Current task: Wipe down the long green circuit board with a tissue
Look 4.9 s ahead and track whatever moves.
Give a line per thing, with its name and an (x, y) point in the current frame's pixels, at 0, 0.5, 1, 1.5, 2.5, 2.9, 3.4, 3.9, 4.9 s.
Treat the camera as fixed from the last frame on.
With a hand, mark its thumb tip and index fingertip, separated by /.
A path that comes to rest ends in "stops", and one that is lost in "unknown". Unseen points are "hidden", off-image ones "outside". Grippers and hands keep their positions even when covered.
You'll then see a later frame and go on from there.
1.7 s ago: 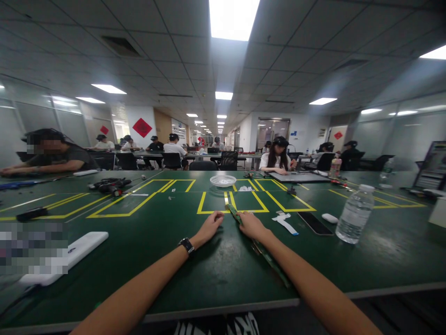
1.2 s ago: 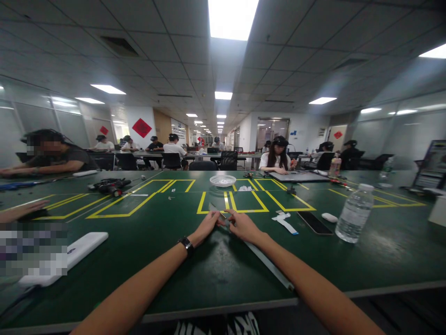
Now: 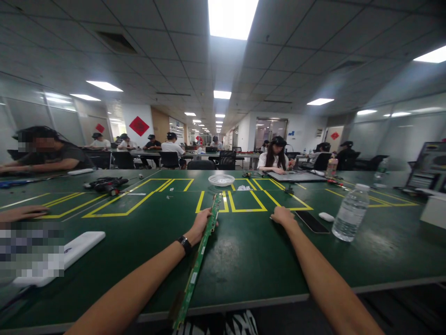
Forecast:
long green circuit board: (207, 235) (211, 238) (212, 238) (213, 241) (212, 242) (213, 241) (214, 242) (213, 242) hidden
white flat ribbon strip with blue tip: (280, 221) (271, 223) (265, 226) (243, 233) (237, 240) (238, 237) (238, 238) (240, 240) (242, 240)
right hand: (272, 216)/(275, 213) (266, 211)/(271, 210) (254, 215)/(254, 212) (231, 223)/(229, 222) (224, 221)/(227, 225) (226, 220)/(224, 221) (225, 221)/(224, 223) (225, 222)/(224, 225) (225, 224)/(226, 228)

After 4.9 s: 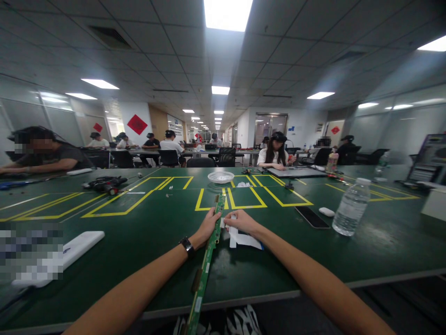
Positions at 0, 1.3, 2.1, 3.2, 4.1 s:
long green circuit board: hidden (217, 236) (238, 217) (248, 211) (239, 216)
white flat ribbon strip with blue tip: (240, 238) (243, 231) (255, 222) hidden (270, 219)
right hand: (224, 221)/(225, 225) (228, 217)/(227, 219) (252, 210)/(251, 209) (252, 207)/(254, 205) (244, 216)/(241, 213)

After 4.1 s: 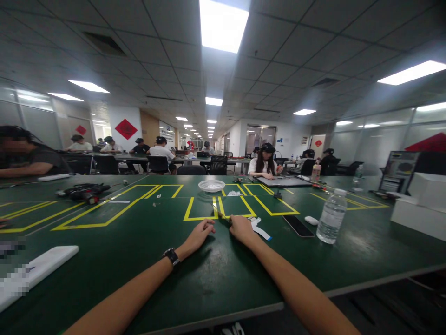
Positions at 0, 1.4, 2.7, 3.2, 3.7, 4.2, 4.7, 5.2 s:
long green circuit board: (229, 225) (197, 242) (202, 244) (202, 245) (202, 247) (203, 250) (203, 250) (230, 223)
white flat ribbon strip with blue tip: (259, 228) (249, 229) (230, 243) (231, 245) (232, 246) (230, 243) (230, 244) (250, 228)
left hand: (213, 225)/(215, 224) (208, 215)/(206, 219) (212, 220)/(211, 223) (212, 220)/(212, 223) (214, 222)/(213, 226) (213, 223)/(214, 223) (213, 223)/(215, 225) (198, 216)/(199, 215)
right hand: (234, 226)/(230, 222) (248, 220)/(250, 217) (215, 226)/(219, 232) (215, 226)/(219, 232) (215, 228)/(220, 233) (214, 227)/(218, 233) (215, 227)/(218, 234) (250, 217)/(253, 216)

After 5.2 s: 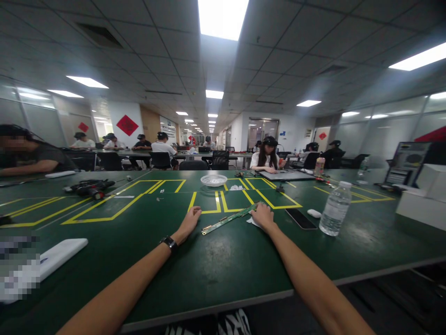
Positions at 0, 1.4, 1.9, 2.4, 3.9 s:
long green circuit board: (233, 217) (233, 201) (233, 201) (233, 201) (229, 217)
left hand: (201, 210)/(202, 209) (211, 222)/(213, 219) (211, 219)/(212, 215) (212, 220)/(216, 213) (212, 231)/(219, 215)
right hand: (252, 210)/(255, 210) (250, 209)/(248, 205) (245, 211)/(245, 206) (244, 212)/(244, 207) (250, 213)/(251, 209)

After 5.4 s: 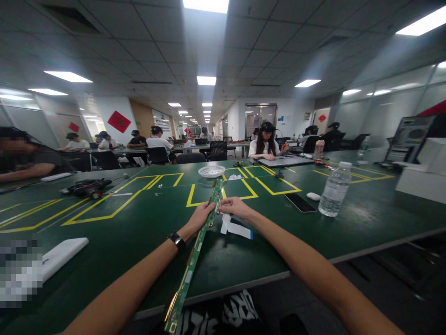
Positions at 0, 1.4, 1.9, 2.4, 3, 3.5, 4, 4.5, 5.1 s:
long green circuit board: (204, 229) (218, 224) (234, 207) (237, 204) (237, 204) (237, 202) (234, 212) (223, 208) (204, 220)
white flat ribbon strip with blue tip: (233, 228) (240, 219) (247, 211) (256, 209) stops
left hand: (217, 204)/(219, 207) (211, 203)/(213, 203) (205, 208)/(206, 204) (207, 210)/(208, 206) (209, 212)/(210, 207) (210, 212)/(211, 208) (209, 212)/(210, 208) (211, 203)/(213, 204) (207, 199)/(208, 206)
right hand: (218, 210)/(217, 208) (231, 204)/(233, 191) (253, 198)/(255, 195) (251, 198)/(251, 195) (252, 199)/(251, 192) (238, 202)/(235, 201) (228, 209)/(233, 201) (224, 208)/(222, 208) (252, 198)/(258, 196)

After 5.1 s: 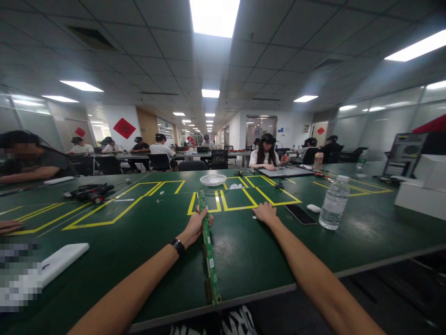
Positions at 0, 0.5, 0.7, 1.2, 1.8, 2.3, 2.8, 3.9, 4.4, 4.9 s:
long green circuit board: (206, 229) (205, 232) (205, 235) (207, 238) (207, 240) (208, 240) (211, 240) (233, 213) (236, 213) (238, 210)
white flat ribbon strip with blue tip: (256, 218) (258, 222) (246, 227) (237, 234) (237, 233) (238, 234) (237, 232) (251, 217) stops
left hand: (209, 208)/(210, 215) (210, 209)/(207, 211) (210, 210)/(209, 213) (216, 213)/(218, 216) (219, 215)/(221, 214) (219, 216)/(221, 213) (221, 218)/(222, 214) (209, 213)/(211, 209) (211, 215)/(212, 210) (213, 218)/(214, 211)
right hand: (252, 208)/(258, 206) (251, 210)/(251, 205) (234, 215)/(235, 210) (219, 220)/(218, 218) (221, 216)/(221, 220) (221, 218)/(221, 222) (220, 218)/(220, 222) (252, 207)/(252, 208) (250, 209)/(251, 205) (250, 209)/(248, 205)

